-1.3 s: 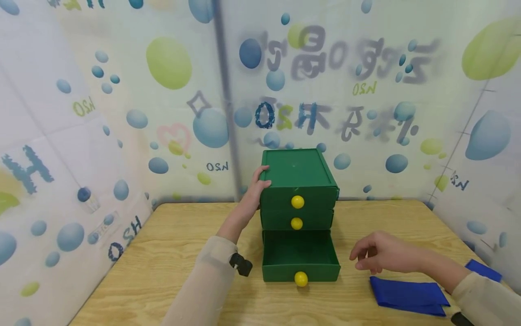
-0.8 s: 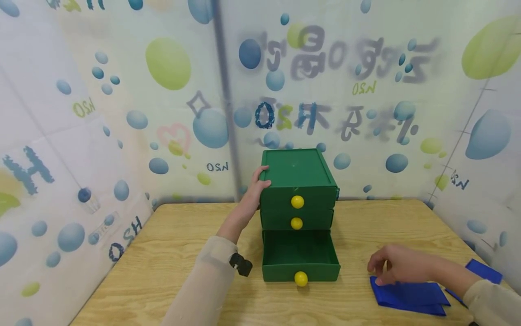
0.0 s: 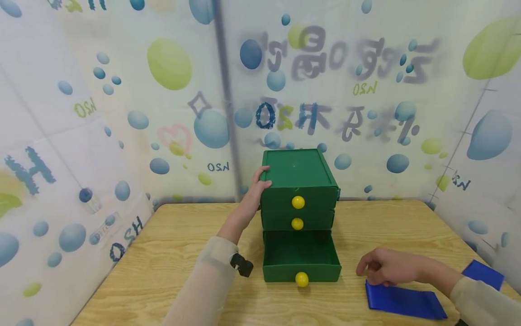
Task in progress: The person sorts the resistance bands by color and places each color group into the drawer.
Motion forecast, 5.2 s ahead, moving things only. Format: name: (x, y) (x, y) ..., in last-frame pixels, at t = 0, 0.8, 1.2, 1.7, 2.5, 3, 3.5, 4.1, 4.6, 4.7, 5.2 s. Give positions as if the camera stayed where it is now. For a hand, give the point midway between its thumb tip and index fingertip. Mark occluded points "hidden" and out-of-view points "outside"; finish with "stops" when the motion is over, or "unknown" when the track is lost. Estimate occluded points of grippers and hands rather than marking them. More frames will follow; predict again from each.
blue resistance band: (405, 302) (408, 304) (408, 311) (407, 307) (406, 305) (405, 304) (394, 298) (341, 267) (324, 257) (322, 257) (301, 254)
right hand: (359, 279) (369, 288) (367, 299) (368, 299) (367, 291) (371, 293) (372, 284) (339, 249) (311, 234) (307, 238) (294, 248)

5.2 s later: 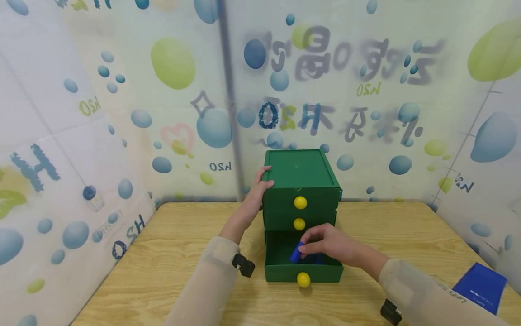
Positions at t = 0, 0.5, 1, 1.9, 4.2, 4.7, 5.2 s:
blue resistance band with white print: (479, 290) (479, 290) (479, 290) (479, 290) hidden (451, 287) (449, 286)
right hand: (296, 249) (290, 247) (292, 246) (406, 228) unknown

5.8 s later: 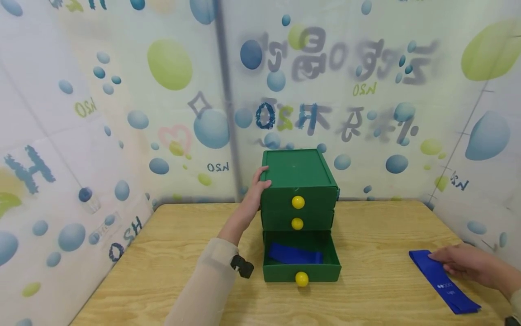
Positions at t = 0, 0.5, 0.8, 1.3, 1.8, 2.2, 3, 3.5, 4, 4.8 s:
blue resistance band with white print: (443, 283) (443, 283) (442, 284) (442, 284) (437, 282) (434, 281) (416, 275) (382, 256) (350, 264) (327, 256)
right hand: (427, 259) (423, 254) (423, 253) (421, 256) (413, 253) (409, 253) (400, 252) (379, 243) (348, 250) (308, 239)

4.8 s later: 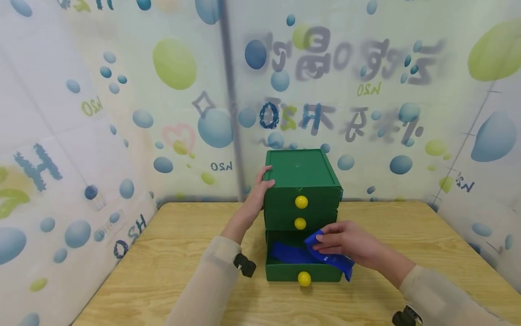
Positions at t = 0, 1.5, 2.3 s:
blue resistance band with white print: (331, 256) (299, 249) (302, 251)
right hand: (311, 238) (295, 244) (326, 233)

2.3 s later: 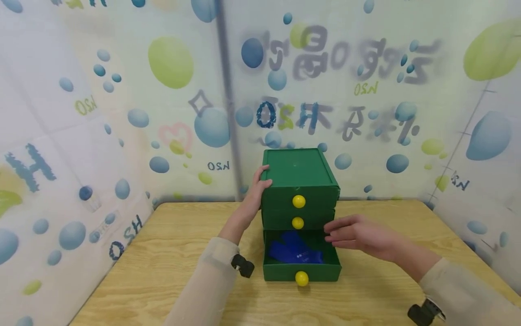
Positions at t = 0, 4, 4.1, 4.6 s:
right hand: (324, 232) (401, 255) stops

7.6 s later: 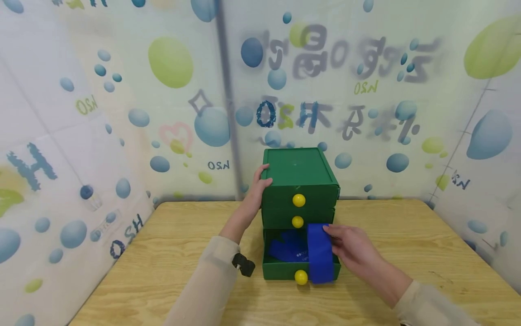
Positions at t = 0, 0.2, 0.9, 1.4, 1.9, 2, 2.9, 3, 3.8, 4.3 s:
blue resistance band: (320, 254) (320, 254) (323, 256) (321, 252) (320, 257) (320, 258) (311, 248) (310, 248) (311, 244) (311, 244)
right hand: (320, 227) (321, 225) (320, 230) (320, 225) (319, 229) (317, 230) (314, 234) (315, 233) (307, 254) (298, 288)

